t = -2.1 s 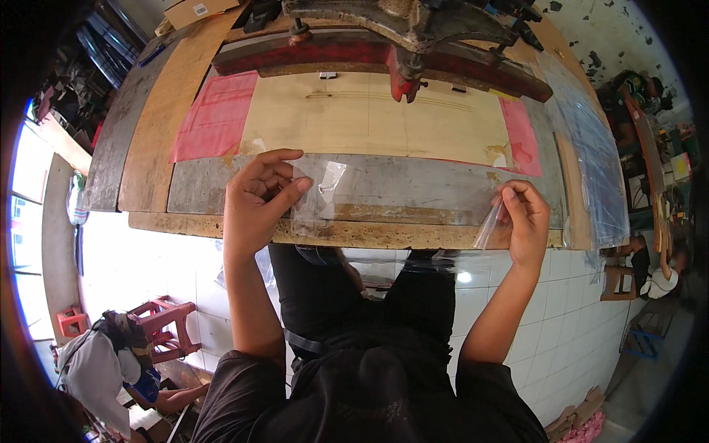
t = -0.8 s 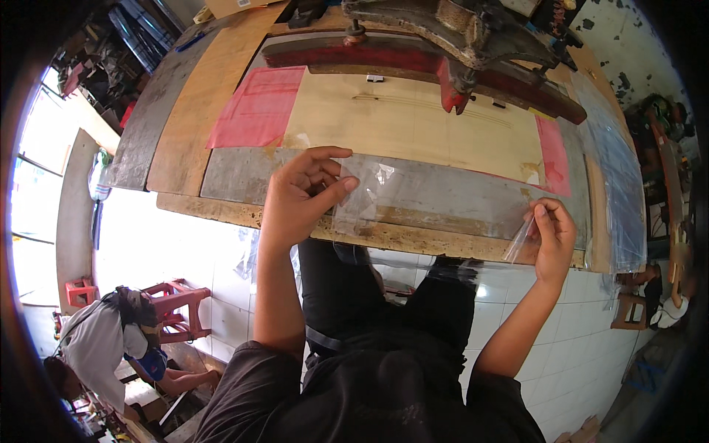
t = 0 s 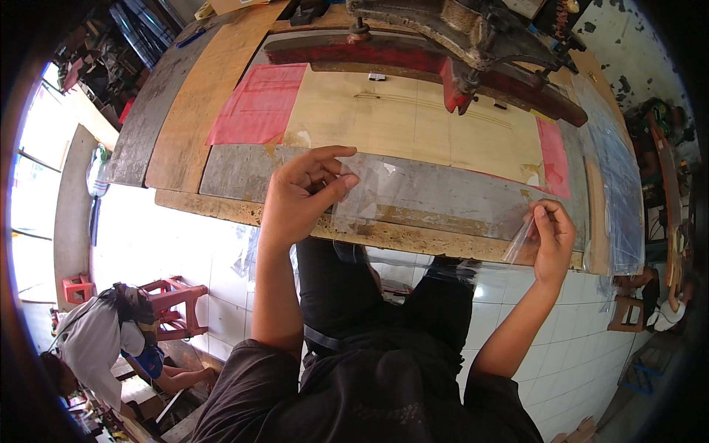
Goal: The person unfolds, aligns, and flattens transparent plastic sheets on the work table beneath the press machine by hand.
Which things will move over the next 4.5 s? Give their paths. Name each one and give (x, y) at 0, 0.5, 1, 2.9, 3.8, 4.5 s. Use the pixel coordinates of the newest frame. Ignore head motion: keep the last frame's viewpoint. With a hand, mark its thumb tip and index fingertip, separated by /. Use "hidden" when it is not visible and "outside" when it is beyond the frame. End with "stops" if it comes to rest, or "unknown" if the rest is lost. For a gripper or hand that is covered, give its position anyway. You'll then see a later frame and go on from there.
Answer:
transparent plastic sheet: (434, 221) (435, 222) (435, 222) (435, 221) (440, 231) (409, 305)
left hand: (352, 182)/(346, 154) (352, 182)/(345, 155) (354, 183)/(345, 155) (354, 183)/(349, 152) (353, 199)/(343, 163) (420, 273)/(430, 230)

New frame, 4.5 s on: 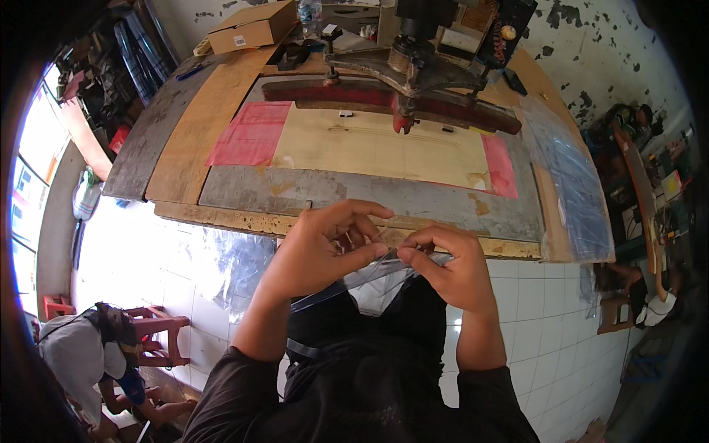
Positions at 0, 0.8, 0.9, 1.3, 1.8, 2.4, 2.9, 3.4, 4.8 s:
transparent plastic sheet: (374, 279) (384, 269) (384, 269) (384, 268) (380, 247) (387, 237) (388, 229) (380, 236) (386, 230)
left hand: (380, 249)/(385, 215) (381, 224)/(384, 223) (381, 225)/(385, 224) (379, 220)/(384, 221) (353, 191)/(359, 193) (353, 173)/(360, 174) (315, 148)/(326, 151) (306, 169)/(315, 176) (309, 176)/(317, 182)
right hand: (403, 254)/(404, 247) (403, 242)/(404, 235) (403, 241)/(404, 235) (400, 241)/(404, 232) (410, 246)/(422, 212) (415, 262)/(421, 233) (464, 265)/(473, 260) (468, 204)/(469, 205) (479, 211)/(478, 205)

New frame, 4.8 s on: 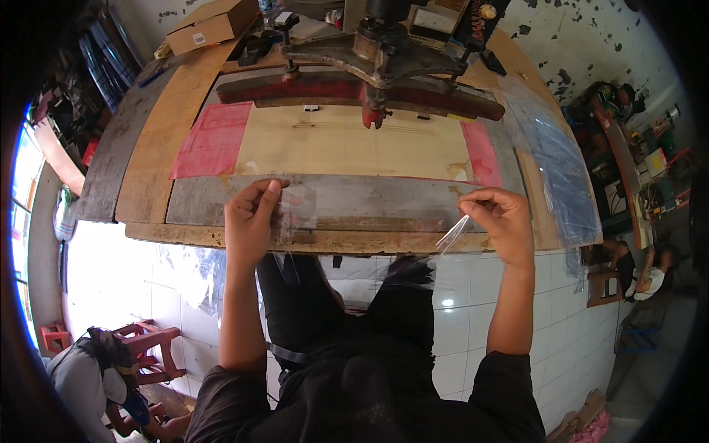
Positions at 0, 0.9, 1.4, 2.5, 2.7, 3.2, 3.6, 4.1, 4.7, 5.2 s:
transparent plastic sheet: (363, 235) (361, 234) (363, 245) (368, 236) (367, 236) (371, 231) (372, 223) (369, 216) (370, 217) (366, 212)
left hand: (276, 183)/(285, 186) (271, 180)/(282, 182) (283, 186)/(293, 186) (287, 191)/(293, 192) (284, 187)/(294, 192) (276, 183)/(285, 190) (285, 174)/(288, 179) (299, 144)/(295, 137) (296, 167)/(298, 151) (299, 190)/(294, 148)
right hand: (464, 207)/(462, 200) (461, 220)/(471, 210) (452, 237)/(452, 227) (473, 204)/(474, 193) (474, 205)/(475, 193) (477, 201)/(478, 187) (467, 176)/(469, 169) (437, 148)/(441, 144) (442, 164)/(439, 153) (444, 172)/(440, 153)

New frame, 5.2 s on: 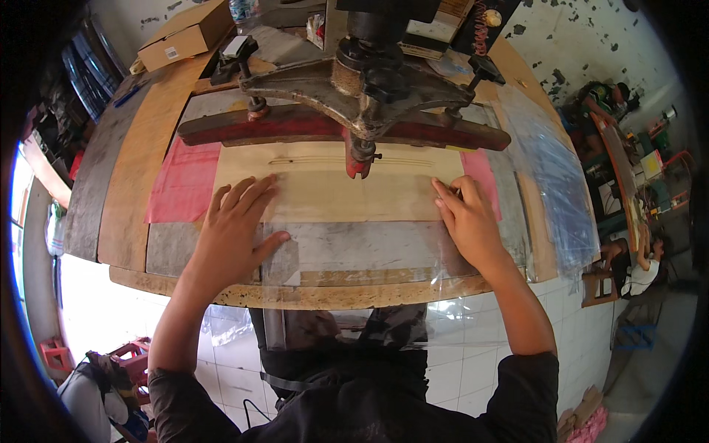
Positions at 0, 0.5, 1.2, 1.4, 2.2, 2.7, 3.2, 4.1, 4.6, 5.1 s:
transparent plastic sheet: (354, 257) (354, 248) (351, 248) (350, 249) (351, 248) (360, 230) (359, 231) (354, 243) stops
left hand: (281, 235)/(272, 187) (280, 227)/(271, 178) (284, 227)/(273, 182) (285, 228)/(273, 183) (284, 226)/(274, 181) (289, 211)/(279, 168) (285, 212)/(274, 167) (286, 220)/(276, 171) stops
right hand: (439, 205)/(435, 184) (437, 195)/(435, 175) (442, 196)/(436, 174) (443, 197)/(438, 174) (443, 194)/(437, 173) (439, 180)/(434, 164) (434, 178)/(431, 164) (437, 184)/(434, 168) stops

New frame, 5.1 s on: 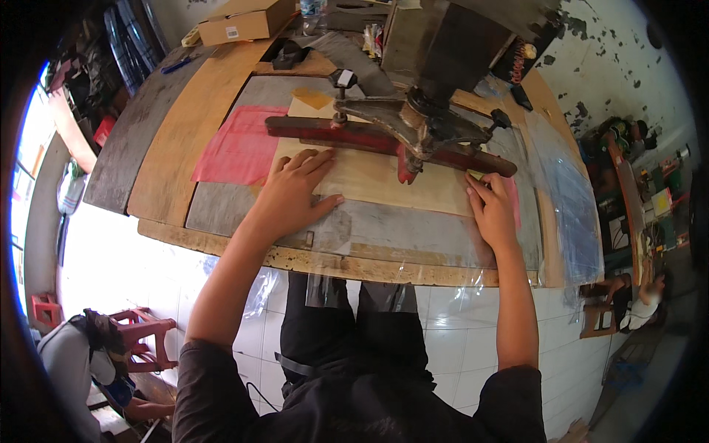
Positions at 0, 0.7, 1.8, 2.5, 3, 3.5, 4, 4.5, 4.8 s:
left hand: (338, 201)/(333, 160) (288, 223)/(288, 202) (281, 216)/(281, 201) (281, 215)/(282, 201) unknown
right hand: (469, 192)/(468, 178) (477, 247)/(484, 223) stops

